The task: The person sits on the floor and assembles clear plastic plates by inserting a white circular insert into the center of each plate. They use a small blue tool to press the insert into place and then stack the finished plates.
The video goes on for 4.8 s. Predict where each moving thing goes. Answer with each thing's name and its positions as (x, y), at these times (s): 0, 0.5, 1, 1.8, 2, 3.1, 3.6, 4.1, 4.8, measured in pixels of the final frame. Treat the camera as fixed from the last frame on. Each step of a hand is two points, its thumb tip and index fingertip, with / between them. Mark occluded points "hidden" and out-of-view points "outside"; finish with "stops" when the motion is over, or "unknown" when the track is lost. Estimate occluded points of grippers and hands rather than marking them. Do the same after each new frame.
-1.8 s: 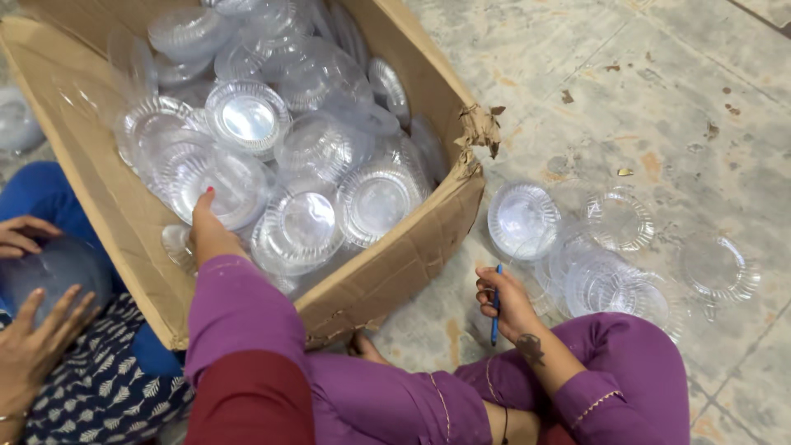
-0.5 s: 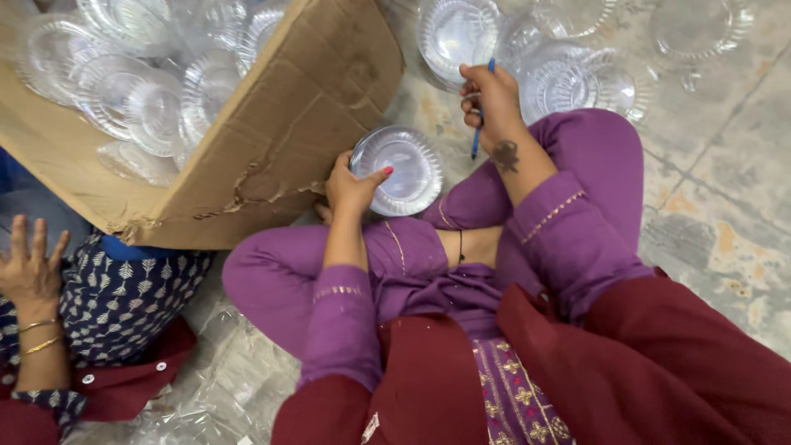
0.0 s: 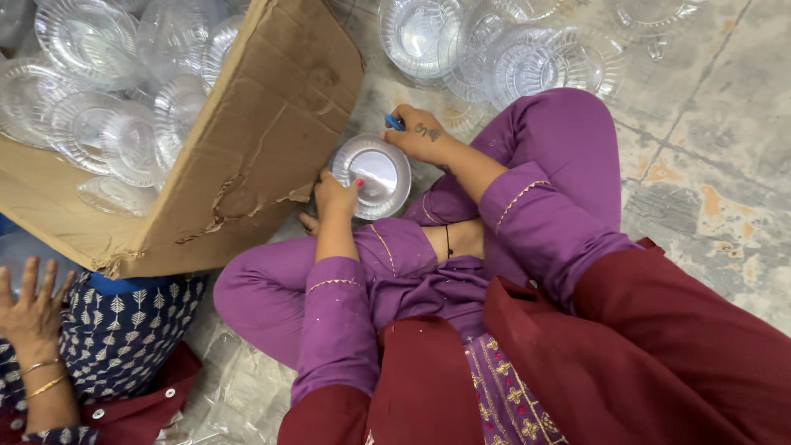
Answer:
blue-handled knife: (393, 121) (401, 122) (424, 139) stops
stack of clear plastic plates: (371, 178) (390, 172) (382, 172) stops
stack of clear plastic plates: (424, 31) (424, 31) (424, 31) (424, 31) (424, 31) (416, 62) (424, 55) (422, 54) (435, 63)
loose bunch of clear plastic plates: (534, 68) (534, 68) (534, 68) (495, 44) outside (412, 48) (417, 42) (420, 49) (433, 58)
clear fluted plastic plate: (525, 4) (525, 4) (525, 4) (525, 4) (525, 4) (525, 4) (525, 4) (525, 4) outside
left hand: (361, 181)/(325, 170) (382, 181)/(354, 169) (417, 128)/(382, 99) (467, 75)/(442, 74) (458, 32)/(432, 32) (388, 70)/(356, 95) (414, 55)/(371, 64) (423, 39)/outside (437, 53)/outside
right hand: (386, 135)/(394, 123) (406, 119)/(419, 121) (591, 29)/(657, 18) (514, 12)/outside outside (423, 9)/outside (414, 2)/outside outside (628, 1)/outside

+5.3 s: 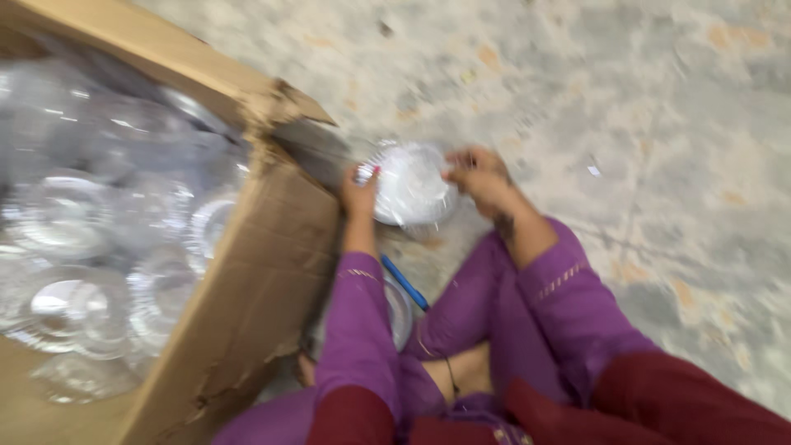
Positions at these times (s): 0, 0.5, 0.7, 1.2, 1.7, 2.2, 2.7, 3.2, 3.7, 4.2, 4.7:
stack of clear plastic plates: (409, 185) (392, 180) (393, 179) (400, 177) (399, 177) (403, 167) (398, 176) (404, 189) stops
loose bunch of clear plastic plates: (409, 183) (392, 177) (394, 176) (401, 175) (400, 174) (404, 164) (399, 172) hidden hidden hidden hidden
clear fluted plastic plate: (414, 185) (378, 171) (380, 167) (390, 171) (388, 168) hidden hidden hidden hidden hidden hidden
clear fluted plastic plate: (417, 189) (386, 165) (387, 163) (397, 169) (396, 167) hidden hidden hidden hidden hidden hidden
left hand: (380, 162)/(361, 155) (343, 152)/(356, 149) (340, 157)/(338, 147) (391, 172)/(355, 162) (382, 166)/(355, 158) (393, 145)/(358, 129) (403, 182)/(353, 172) (417, 303)/(349, 257) (394, 290)/(355, 251) (388, 286)/(352, 263) (382, 281)/(340, 268)
right hand: (459, 167)/(461, 150) (399, 172)/(430, 138) (403, 150)/(434, 135) (412, 133)/(426, 132) (416, 145)/(422, 155) (417, 140)/(438, 144) (420, 144)/(441, 149) (404, 242)/(402, 230) (400, 260)/(382, 234) (384, 258)/(383, 253) (385, 283)/(372, 261)

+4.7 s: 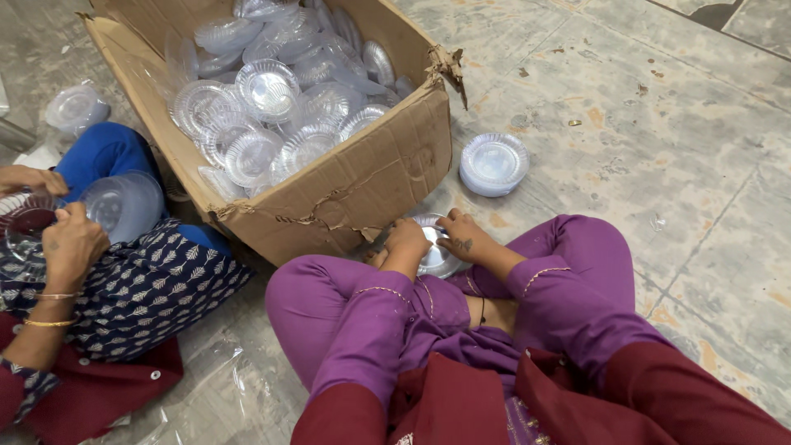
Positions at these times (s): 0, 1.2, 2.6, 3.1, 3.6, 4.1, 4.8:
blue-handled knife: hidden (483, 178) (440, 186) (461, 180) (474, 177) (463, 182) (479, 188)
clear fluted plastic plate: (433, 242) (452, 208) (446, 208) (451, 195) (466, 194) (463, 196) (434, 180)
left hand: (434, 244)/(405, 221) (425, 192)/(425, 185) (440, 193)/(443, 173) (438, 186)/(441, 169) (453, 193)/(453, 181) (449, 191)/(452, 186) (398, 177)/(405, 173)
right hand: (440, 238)/(438, 217) (465, 178)/(475, 182) (464, 199)/(444, 174) (460, 194)/(464, 166) (476, 181)/(472, 174) (473, 186)/(467, 175) (475, 184)/(475, 175)

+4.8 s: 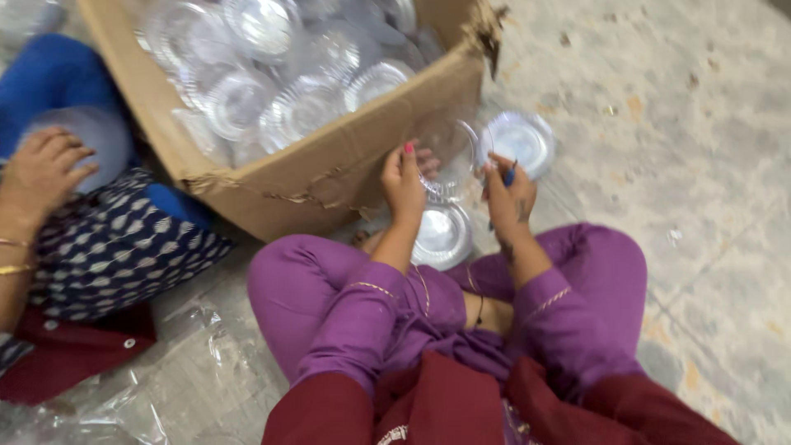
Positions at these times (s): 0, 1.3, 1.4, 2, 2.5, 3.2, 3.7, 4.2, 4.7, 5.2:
blue-handled knife: (504, 185) (480, 205) (493, 194) (543, 197) (552, 205) (530, 203) (532, 164) (499, 196) (502, 208) (495, 210)
clear fluted plastic plate: (447, 158) (527, 147) (527, 147) (527, 147) hidden hidden hidden hidden hidden hidden
clear fluted plastic plate: hidden (447, 234) (455, 218) (499, 164) (522, 155) (492, 137) (471, 165) (467, 171) (474, 174) (466, 165)
left hand: (407, 148)/(415, 143) (446, 194)/(439, 190) (436, 175)/(438, 170) (445, 171)/(444, 164) (466, 188)/(464, 180) (450, 174)/(442, 152) (449, 172)/(450, 154) (457, 187)/(471, 165) (474, 198)/(476, 169) (487, 200)/(481, 169)
right hand: (491, 168)/(492, 157) (464, 215)/(473, 212) (474, 195)/(479, 198) (544, 163)/(540, 166) (569, 172)/(576, 170) (514, 176)/(554, 151) (526, 175)/(521, 158) (497, 198)/(486, 201) (478, 212)/(495, 200) (470, 214)/(490, 205)

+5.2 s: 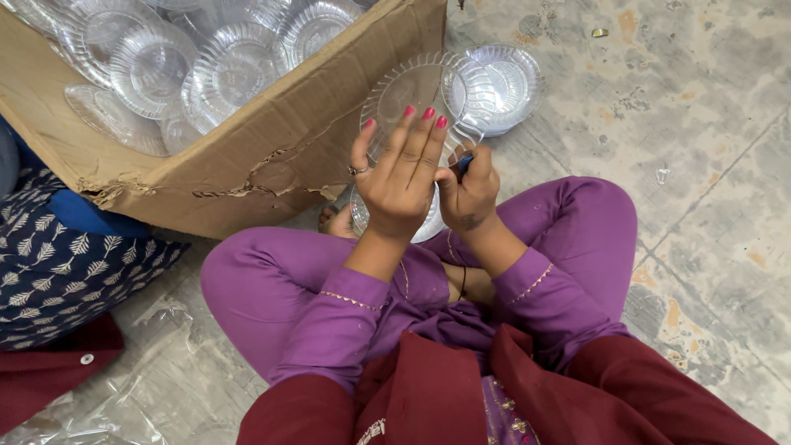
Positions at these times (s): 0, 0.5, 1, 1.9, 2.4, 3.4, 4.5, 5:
blue-handled knife: (463, 162) (461, 160) (457, 162) (512, 131) (516, 141) (476, 115) (449, 198) (448, 195)
clear fluted plastic plate: (424, 114) (421, 129) (421, 135) (432, 136) (486, 80) stops
clear fluted plastic plate: hidden hidden hidden hidden hidden (432, 151) (394, 250) (390, 237)
left hand: (449, 158)/(440, 119) (449, 150)/(442, 114) (440, 145)/(442, 117) (399, 117)/(381, 80) (433, 197)/(390, 147) (400, 123)/(400, 122) (421, 194)/(421, 191) (410, 183)/(407, 182)
right hand: (434, 171)/(458, 157) (441, 167)/(456, 149) (458, 152)/(463, 144) (486, 124)/(496, 97) (547, 103)/(540, 112) (477, 117)/(471, 105) (467, 281)/(458, 212) (453, 255)/(460, 209)

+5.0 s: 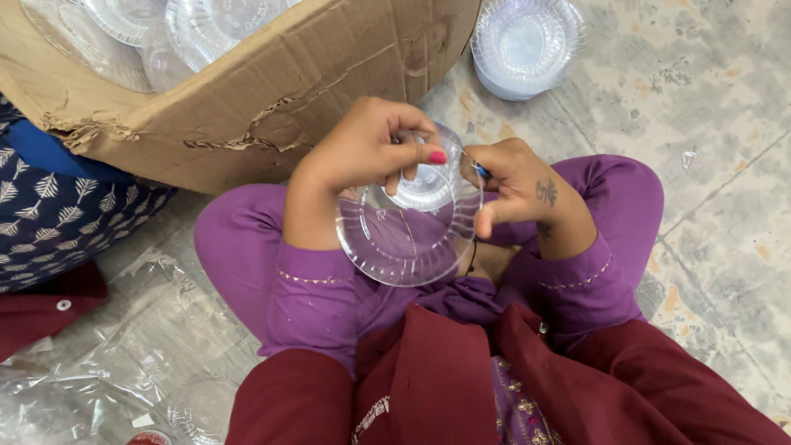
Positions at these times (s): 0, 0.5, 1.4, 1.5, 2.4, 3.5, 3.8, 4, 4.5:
blue-handled knife: (478, 169) (484, 152) (477, 150) (477, 147) (469, 147) (469, 139) (470, 135) (470, 131) (475, 149)
clear fluted plastic plate: (409, 210) (412, 197) (414, 192) (413, 191) (404, 184) (398, 160) (398, 155) (398, 147) (400, 175)
left hand: (438, 152)/(433, 149) (437, 137)/(430, 136) (438, 137)/(433, 137) (437, 136)/(431, 136) (428, 128)/(422, 127) (414, 109)/(405, 116) (411, 103)/(403, 108) (401, 86)/(401, 90) (406, 109)/(403, 108)
right hand: (479, 237)/(488, 185) (485, 243)/(488, 165) (489, 234)/(484, 165) (491, 230)/(484, 161) (467, 206)/(479, 160) (452, 163)/(468, 153) (456, 153)/(467, 149) (466, 136)/(475, 145) (464, 228)/(479, 161)

